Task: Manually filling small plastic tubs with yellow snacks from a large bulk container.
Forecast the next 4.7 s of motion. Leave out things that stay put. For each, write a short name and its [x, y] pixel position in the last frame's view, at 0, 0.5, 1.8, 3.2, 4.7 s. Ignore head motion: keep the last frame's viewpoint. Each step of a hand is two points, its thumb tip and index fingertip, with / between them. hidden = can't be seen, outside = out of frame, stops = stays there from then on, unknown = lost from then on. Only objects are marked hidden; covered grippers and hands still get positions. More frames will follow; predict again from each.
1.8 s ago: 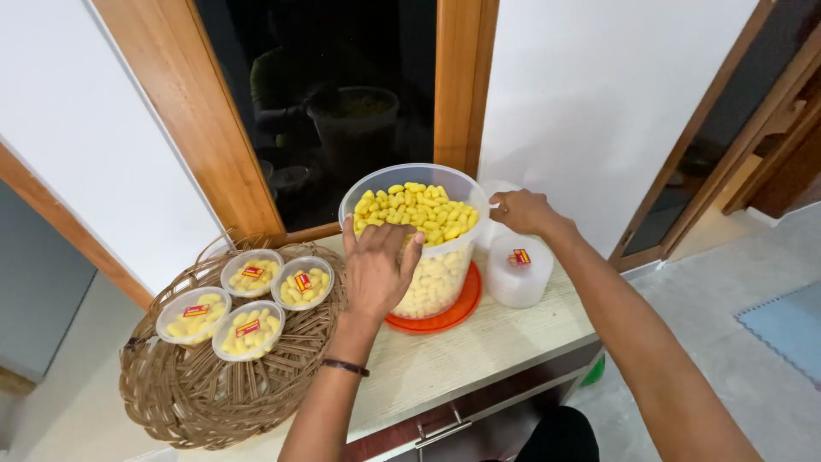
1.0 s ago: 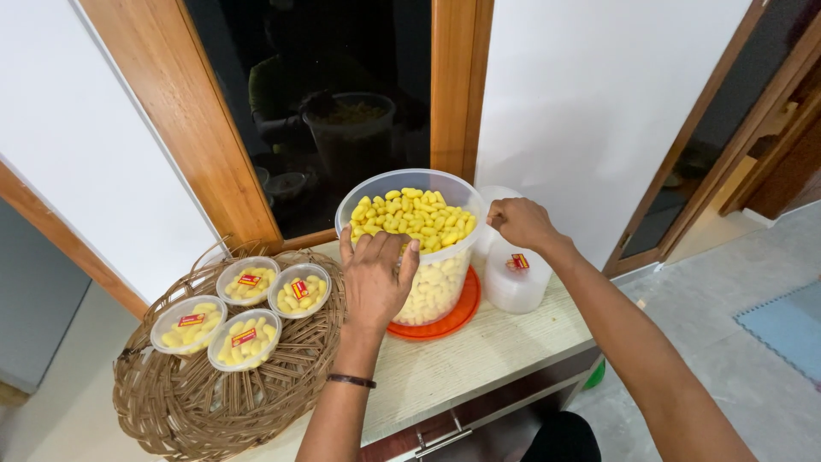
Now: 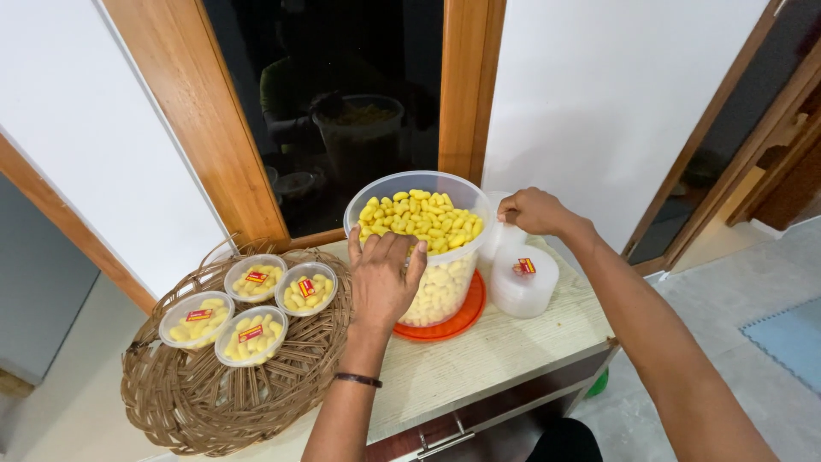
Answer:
small clear plastic tub: [500, 205] [504, 206] [396, 208] [391, 214] [399, 210]
left hand: [422, 246]/[415, 247] [423, 245]/[414, 247] [404, 229]/[381, 225] [396, 238]/[382, 232] [388, 237]/[389, 232]
right hand: [502, 217]/[505, 225] [512, 205]/[508, 205] [450, 189]/[434, 180] [402, 210]/[407, 207] [415, 191]/[403, 179]

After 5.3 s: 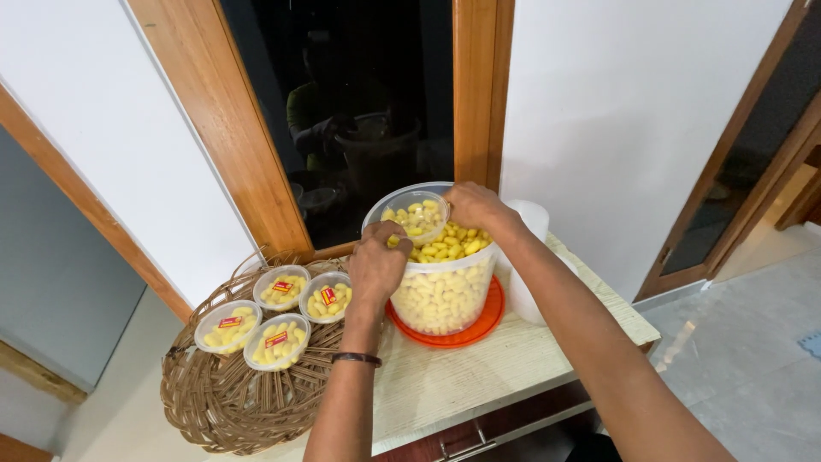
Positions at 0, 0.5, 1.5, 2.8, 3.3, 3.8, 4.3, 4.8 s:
right hand: [447, 215]/[439, 217] [449, 221]/[449, 217] [454, 217]/[452, 218] [427, 199]/[428, 196] [438, 217]/[433, 218] [449, 193]/[440, 190] [431, 201]/[421, 189] [430, 216]/[421, 210]

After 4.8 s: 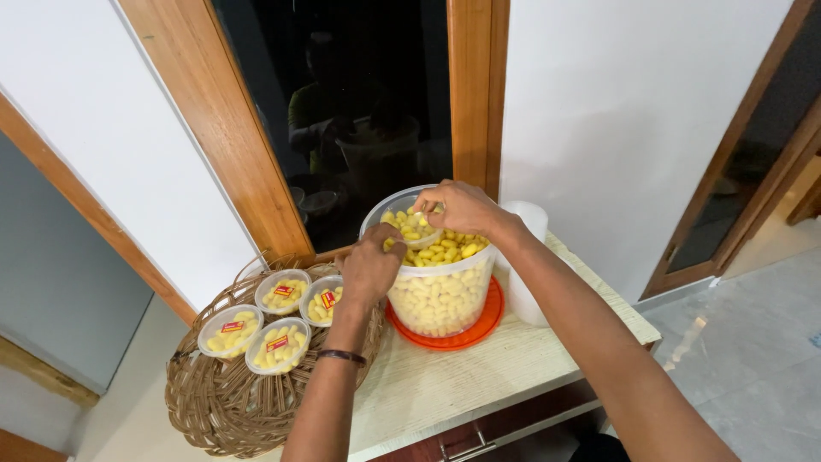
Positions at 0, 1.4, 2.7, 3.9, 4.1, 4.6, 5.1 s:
small clear plastic tub: [413, 223] [435, 211] [439, 212] [436, 211] [439, 212] [440, 215] [433, 213]
left hand: [401, 246]/[405, 241] [382, 220]/[381, 207] [416, 198]/[424, 200] [407, 191]/[407, 186] [434, 197]/[436, 190] [434, 211]/[436, 208] [394, 207]/[393, 208]
right hand: [426, 219]/[416, 214] [441, 234]/[447, 232] [450, 238]/[450, 233] stops

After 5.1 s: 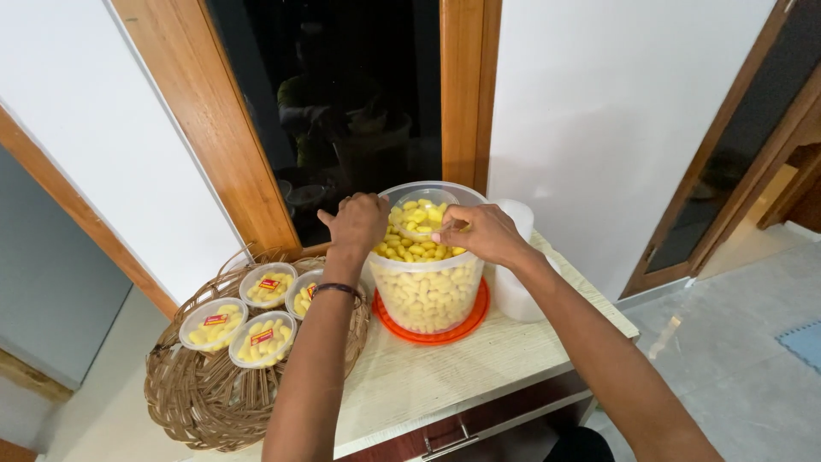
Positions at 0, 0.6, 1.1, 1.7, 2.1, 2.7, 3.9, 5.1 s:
left hand: [382, 208]/[381, 208] [374, 224]/[374, 216] [409, 197]/[414, 193] [420, 214]/[424, 216] [384, 216]/[377, 213] [391, 225]/[372, 205] [416, 206]/[421, 201] [362, 232]/[367, 225]

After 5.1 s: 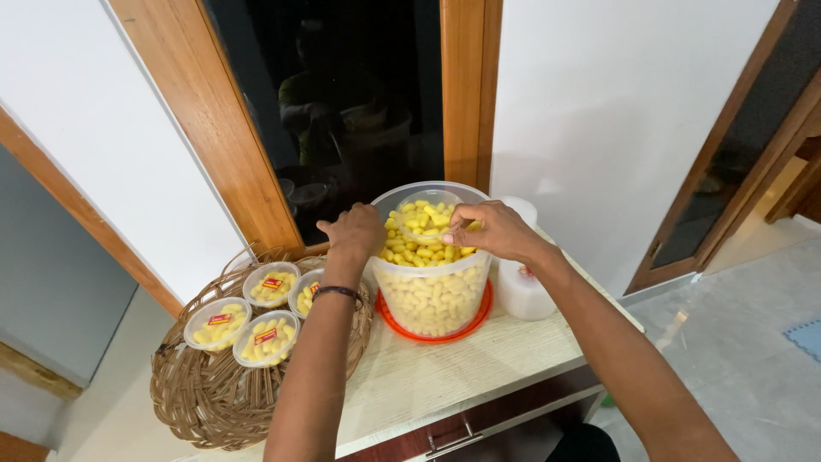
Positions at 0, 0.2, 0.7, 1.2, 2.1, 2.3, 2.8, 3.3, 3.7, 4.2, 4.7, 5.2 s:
left hand: [367, 229]/[372, 222] [363, 212]/[368, 202] [426, 198]/[438, 192] [436, 211]/[443, 211] [378, 226]/[369, 215] [380, 228]/[365, 215] [369, 231]/[367, 221] [398, 200]/[395, 193] [423, 211]/[408, 204] [440, 235]/[411, 213] [423, 242]/[419, 237] [420, 243]/[415, 236]
right hand: [445, 239]/[449, 235] [445, 242]/[448, 236] [446, 242]/[449, 234] [446, 241]/[448, 234] [446, 241]/[448, 235] [445, 240]/[448, 235] [444, 241]/[448, 236] [444, 242]/[447, 235] [445, 241]/[447, 235] [450, 226]/[452, 220] [455, 238]/[457, 232] [478, 237]/[477, 234]

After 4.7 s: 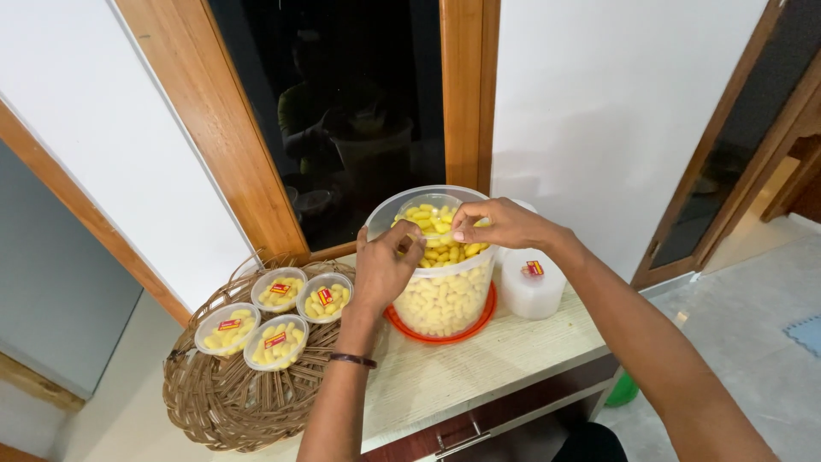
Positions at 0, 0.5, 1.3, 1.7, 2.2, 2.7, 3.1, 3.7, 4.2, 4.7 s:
right hand: [453, 240]/[455, 234] [476, 239]/[475, 236] [467, 241]/[473, 239] [457, 204]/[467, 201] [442, 218]/[446, 217] [473, 196]/[475, 196] [481, 231]/[477, 234] [481, 242]/[484, 239] [481, 219]/[485, 218] [477, 220]/[478, 223]

